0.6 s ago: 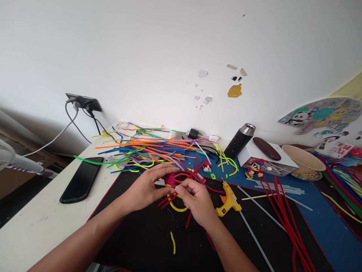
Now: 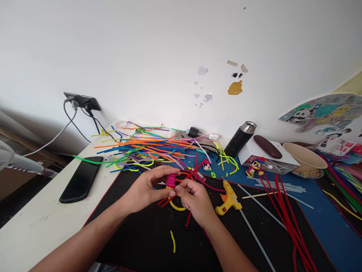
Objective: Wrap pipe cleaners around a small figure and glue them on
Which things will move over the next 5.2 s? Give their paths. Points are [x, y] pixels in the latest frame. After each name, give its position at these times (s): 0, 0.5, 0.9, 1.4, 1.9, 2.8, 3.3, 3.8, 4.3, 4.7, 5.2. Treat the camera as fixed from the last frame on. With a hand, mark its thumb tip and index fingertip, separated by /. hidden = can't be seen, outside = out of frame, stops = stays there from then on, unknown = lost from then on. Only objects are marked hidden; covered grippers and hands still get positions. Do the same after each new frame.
small figure wrapped in pink pipe cleaner: [171, 181] [175, 186] [178, 185] [178, 185] [178, 185] [178, 185] [177, 185] [177, 184] [173, 184] stops
left hand: [175, 193]/[180, 173] [179, 196]/[184, 173] [177, 196]/[174, 178] [178, 195]/[175, 186] [177, 194]/[174, 188] [177, 192]/[175, 189] [175, 192]/[173, 189] [174, 195]/[174, 188] [173, 188]/[175, 184] [171, 191]/[174, 187] [170, 190]/[173, 180]
right hand: [176, 186]/[179, 194] [177, 189]/[170, 193] [181, 189]/[176, 194] [181, 189]/[176, 195] [180, 189]/[176, 196] [180, 189]/[177, 195] [179, 189]/[176, 196] [179, 189]/[172, 190] [172, 190]/[165, 185] [170, 192]/[165, 188] [168, 191]/[165, 190]

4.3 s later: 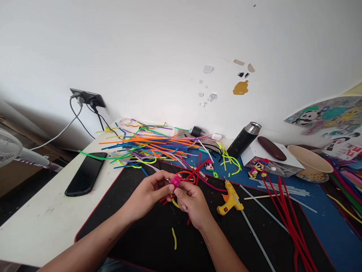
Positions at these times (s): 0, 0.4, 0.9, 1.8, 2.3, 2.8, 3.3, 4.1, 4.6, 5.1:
small figure wrapped in pink pipe cleaner: [176, 182] [175, 184] [173, 183] [166, 187] [166, 186] [166, 186] [169, 187] [174, 191] [169, 192] [167, 194]
left hand: [176, 186]/[178, 182] [174, 189]/[177, 185] [173, 188]/[176, 179] [169, 194]/[176, 180] [166, 196]/[172, 179] [167, 198]/[172, 179] [171, 199]/[173, 177] [173, 205]/[181, 180] [170, 200]/[180, 186] [166, 202]/[175, 185]
right hand: [174, 188]/[168, 183] [172, 189]/[167, 186] [171, 189]/[168, 188] [170, 192]/[171, 201] [170, 191]/[170, 200] [171, 191]/[171, 200] [172, 190]/[174, 199] [174, 195]/[172, 198] [169, 193]/[167, 197] [167, 198]/[166, 207]

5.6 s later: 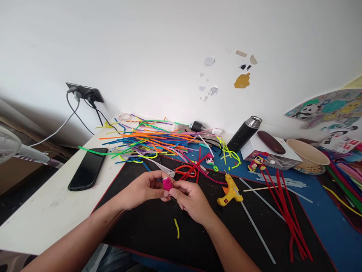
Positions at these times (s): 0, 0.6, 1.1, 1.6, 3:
small figure wrapped in pink pipe cleaner: [167, 184] [160, 175] [159, 170] [152, 169] [167, 180]
yellow hot glue gun: [231, 190] [231, 190] [231, 190] [231, 190] [236, 198]
left hand: [171, 196]/[171, 186] [164, 184]/[161, 179] [165, 178]/[162, 172] [156, 179]/[158, 169] [170, 189]/[171, 184]
right hand: [169, 189]/[166, 193] [175, 186]/[174, 193] [165, 207]/[158, 200] [177, 210]/[174, 219] [222, 210]/[223, 211]

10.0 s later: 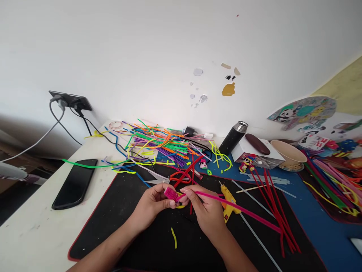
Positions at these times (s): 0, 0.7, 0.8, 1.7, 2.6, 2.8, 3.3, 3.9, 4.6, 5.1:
small figure wrapped in pink pipe cleaner: [171, 193] [167, 180] [166, 178] [177, 190] [194, 164] [196, 158] [190, 145] [196, 152] [196, 157] [203, 183]
yellow hot glue gun: [230, 202] [230, 202] [230, 202] [227, 201] [225, 189] [224, 190] [226, 189] [218, 190] [218, 191] [222, 181]
left hand: [177, 202]/[173, 195] [175, 186]/[170, 178] [174, 183]/[169, 177] [183, 195]/[180, 189] [202, 170]/[197, 166] [202, 161]/[196, 161] [197, 148]/[191, 148] [203, 156]/[197, 153] [202, 161]/[196, 159] [209, 189]/[203, 184]
right hand: [187, 188]/[179, 193] [193, 206]/[189, 194] [213, 207]/[207, 200] [225, 210]/[229, 214] [221, 199]/[228, 205] [220, 200]/[226, 205] [222, 201]/[227, 206] [215, 203]/[219, 208] [215, 206]/[220, 211] [219, 195]/[224, 202]

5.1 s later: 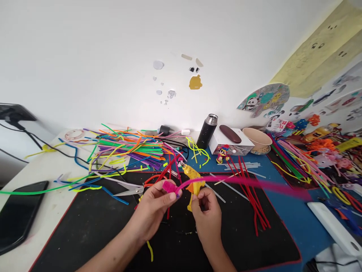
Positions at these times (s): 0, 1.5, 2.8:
small figure wrapped in pink pipe cleaner: [170, 187] [158, 215] [110, 200]
yellow hot glue gun: [195, 180] [162, 183] [176, 191]
left hand: [176, 193]/[172, 188] [166, 224]/[166, 212] [119, 204]/[116, 195]
right hand: [192, 195]/[198, 200] [162, 199]/[158, 194] [166, 198]/[164, 207]

